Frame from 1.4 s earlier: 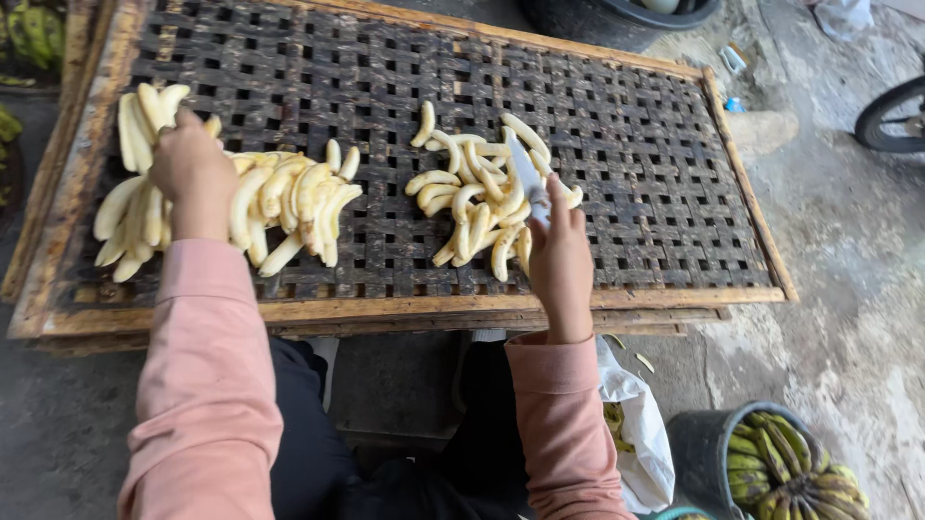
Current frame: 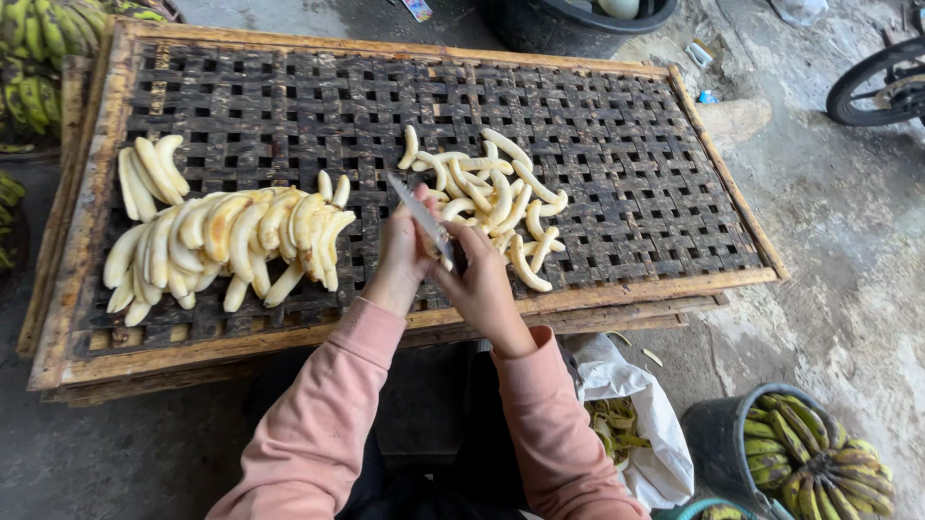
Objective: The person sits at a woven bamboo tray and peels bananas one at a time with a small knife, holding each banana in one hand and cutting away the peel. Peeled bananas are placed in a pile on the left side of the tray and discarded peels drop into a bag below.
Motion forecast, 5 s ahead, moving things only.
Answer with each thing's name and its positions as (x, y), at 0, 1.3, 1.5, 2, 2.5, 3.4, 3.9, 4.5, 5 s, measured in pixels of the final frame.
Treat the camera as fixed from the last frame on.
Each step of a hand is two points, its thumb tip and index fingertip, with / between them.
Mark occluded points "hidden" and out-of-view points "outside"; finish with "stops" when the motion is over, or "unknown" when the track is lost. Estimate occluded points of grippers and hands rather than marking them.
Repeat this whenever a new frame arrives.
small kitchen knife: (422, 220) (390, 286) (382, 274) (378, 249) (380, 213) (492, 201) (570, 193) (525, 200) (413, 243)
peeled banana: (429, 217) (359, 232) (375, 228) (381, 234) (392, 248) (195, 192) (178, 217) stops
peeled banana: hidden hidden hidden hidden hidden hidden hidden (428, 195) (389, 196)
left hand: (408, 191)/(429, 189) (325, 180)/(355, 175) (346, 181)/(374, 180) (357, 187)/(376, 189) (386, 209)/(401, 199) (190, 203)/(180, 179) (447, 242)/(442, 212) (447, 195)/(437, 191) (367, 155)/(379, 152)
right hand: (429, 261)/(445, 217) (416, 318)/(415, 265) (410, 307)/(405, 257) (410, 285)/(404, 240) (413, 255)/(405, 216) (498, 233)/(518, 186) (561, 224)/(589, 194) (523, 233)/(538, 202) (431, 272)/(421, 229)

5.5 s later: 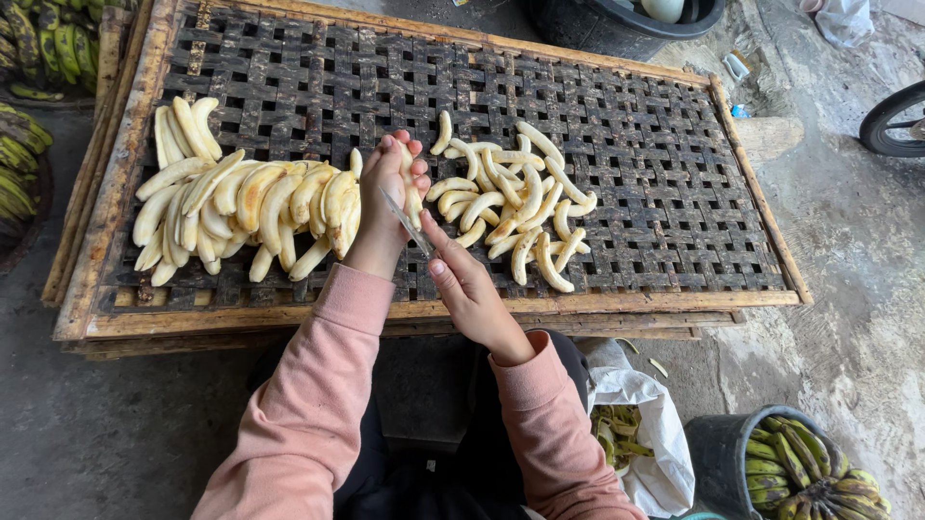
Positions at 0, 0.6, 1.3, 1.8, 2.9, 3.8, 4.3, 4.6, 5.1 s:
small kitchen knife: (409, 227) (423, 181) (487, 176) (677, 221) (511, 211) (415, 227) (413, 200) (416, 187) (427, 191)
peeled banana: (409, 185) (436, 212) (380, 202) (289, 184) stops
peeled banana: hidden hidden (461, 239) (485, 217) (458, 175) (405, 188) (426, 208) (429, 219) (408, 207)
left hand: (387, 135)/(405, 138) (427, 171)/(437, 168) (396, 177)/(393, 169) (468, 233)/(467, 217) (440, 160)/(455, 144) (361, 139)/(389, 137) (401, 159)/(420, 163) (418, 177)/(430, 176) (432, 190)/(437, 182)
right hand: (430, 263)/(425, 215) (441, 233)/(443, 189) (490, 221)/(515, 177) (647, 247)/(687, 230) (511, 232)/(519, 198) (438, 263)/(432, 219) (442, 245)/(439, 206) (443, 233)/(439, 195) (440, 221)/(457, 169)

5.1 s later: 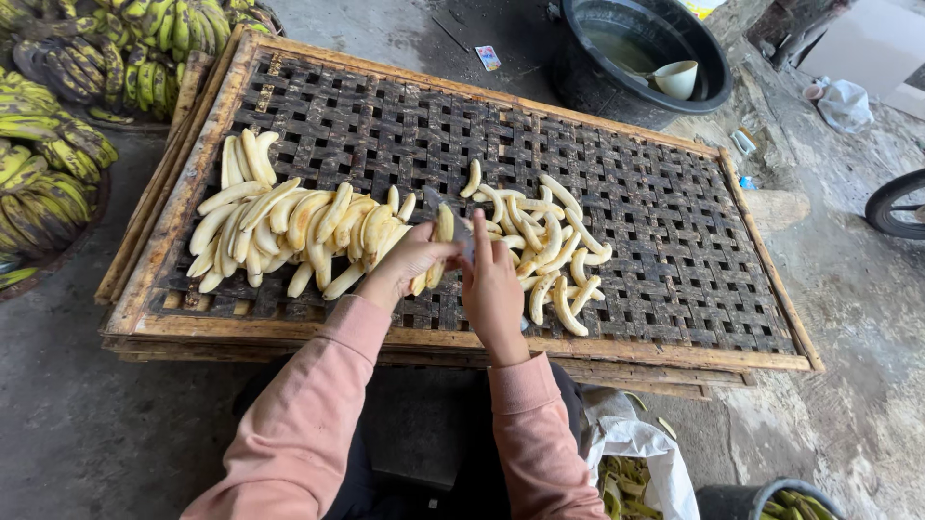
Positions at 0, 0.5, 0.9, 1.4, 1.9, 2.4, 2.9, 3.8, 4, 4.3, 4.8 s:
small kitchen knife: (455, 231) (636, 247) (661, 260) (463, 271) (439, 269) (439, 243) (443, 228) (621, 253) (635, 259) (628, 257) (546, 240)
peeled banana: (441, 243) (319, 213) stops
peeled banana: hidden (499, 249) (504, 243) (451, 235) (436, 231) (452, 258) (457, 263) (297, 206) stops
peeled banana: hidden hidden hidden hidden hidden hidden hidden hidden hidden (510, 250) (503, 232)
left hand: (459, 230)/(463, 224) (439, 212)/(434, 187) (498, 244)/(514, 217) (423, 193)/(447, 196) (398, 192)/(425, 198) (423, 207)/(446, 218) (442, 223)/(460, 221) (412, 176)/(407, 164) (519, 228)/(522, 225) (495, 249)/(498, 252) (489, 218)/(481, 179)
right hand: (464, 259)/(485, 214) (615, 279)/(660, 261) (637, 296)/(672, 279) (481, 306)/(478, 262) (461, 306)/(456, 261) (464, 288)/(464, 250) (468, 277)/(465, 241) (606, 284)/(650, 256) (622, 289)/(664, 268) (615, 290)/(654, 266) (544, 278)/(572, 247)

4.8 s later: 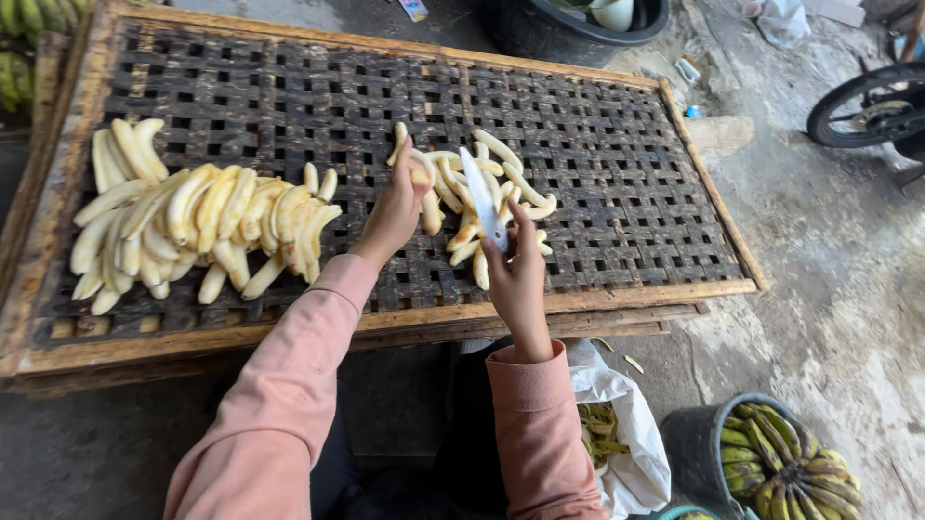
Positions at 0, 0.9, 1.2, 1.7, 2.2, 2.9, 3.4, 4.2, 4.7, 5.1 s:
small kitchen knife: (483, 199) (376, 228) (375, 224) (374, 212) (378, 182) (528, 190) (600, 197) (417, 225) (362, 246) (360, 238)
peeled banana: (428, 198) (364, 178) (358, 180) (382, 211) (395, 230) (190, 199) stops
peeled banana: hidden hidden hidden hidden hidden hidden (500, 181) (418, 207) (336, 196) (335, 205)
left hand: (424, 183)/(409, 141) (325, 140)/(352, 132) (315, 140)/(343, 136) (348, 161)/(374, 166) (373, 184)/(405, 177) (364, 184)/(358, 161) (502, 198)/(503, 155) (409, 194)/(420, 192) (291, 152)/(334, 153) (297, 155)/(337, 163)
right hand: (487, 240)/(511, 202) (399, 265)/(395, 220) (400, 263)/(396, 220) (401, 253)/(398, 210) (409, 239)/(404, 204) (525, 224)/(561, 193) (579, 233)/(614, 214) (422, 252)/(437, 222) (389, 281)/(379, 233) (388, 274)/(379, 228)

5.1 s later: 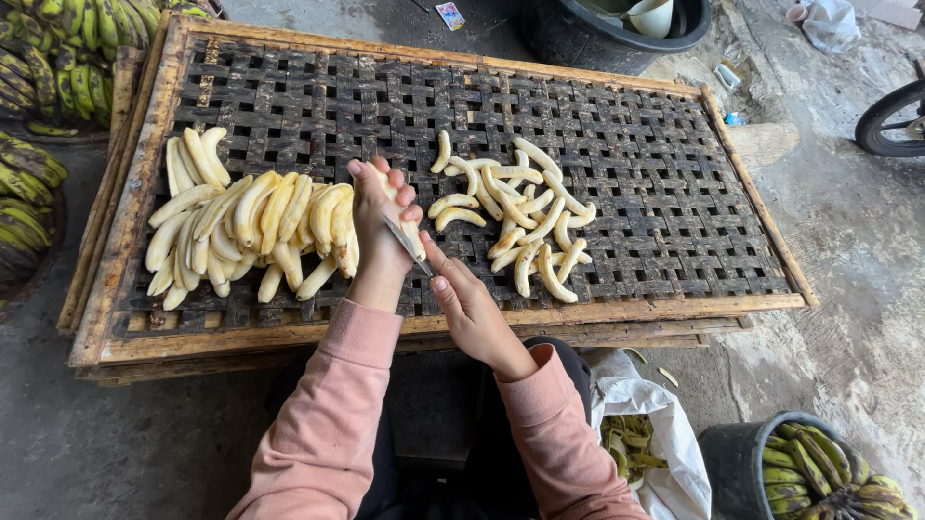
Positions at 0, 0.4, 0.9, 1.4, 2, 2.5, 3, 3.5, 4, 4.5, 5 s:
small kitchen knife: (406, 244) (408, 219) (400, 187) (539, 206) (586, 217) (457, 236) (423, 245) (418, 229) (415, 215) (518, 195) (580, 217)
peeled banana: (399, 214) (421, 244) (417, 243) (299, 182) (310, 210) (310, 210) (310, 210) (310, 210) (310, 210) hidden hidden
peeled banana: (460, 215) (460, 215) (460, 215) (460, 215) (465, 227) (447, 193) (414, 203) (432, 223) (431, 250) (317, 177) (309, 187)
left hand: (348, 163)/(385, 171) (398, 180)/(416, 201) (404, 199)/(437, 191) (337, 178)/(328, 162) (453, 220)/(462, 209) (407, 164)/(435, 167) (358, 175)/(392, 168) (388, 179)/(415, 185) (414, 208)/(435, 204) (333, 169)/(329, 154) (459, 207)/(458, 172)
right hand: (433, 280)/(425, 235) (439, 264)/(435, 221) (437, 252)/(436, 209) (540, 243)/(574, 198) (579, 252)/(618, 216) (476, 270)/(477, 226) (446, 283)/(443, 238) (450, 272)/(447, 227) (442, 260)/(437, 218) (519, 232)/(552, 187) (576, 250)/(613, 216)

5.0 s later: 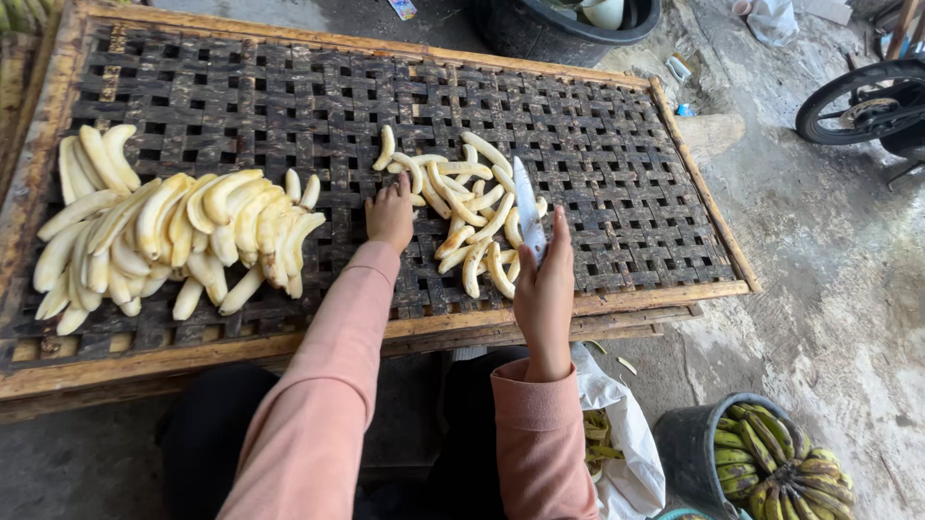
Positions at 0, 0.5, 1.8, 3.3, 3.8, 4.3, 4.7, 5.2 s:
small kitchen knife: (529, 212) (403, 254) (350, 192) (378, 245) (367, 250) (361, 221) (367, 208) (353, 195)
peeled banana: (406, 198) (370, 206) (366, 243) (212, 182) stops
peeled banana: hidden hidden hidden (366, 199) (356, 212) (380, 231) (389, 240) (380, 233)
left hand: (411, 204)/(408, 168) (334, 161)/(363, 166) (361, 202)/(382, 192) (319, 149)/(354, 161) (305, 173)/(337, 179) (344, 186)/(367, 196) (375, 201)/(383, 204) (367, 198)/(382, 188)
right hand: (526, 246)/(562, 211) (420, 283)/(419, 234) (388, 257)/(389, 212) (405, 285)/(404, 231) (394, 287)/(384, 240) (399, 274)/(391, 232) (400, 262)/(395, 217) (396, 248)/(400, 199)

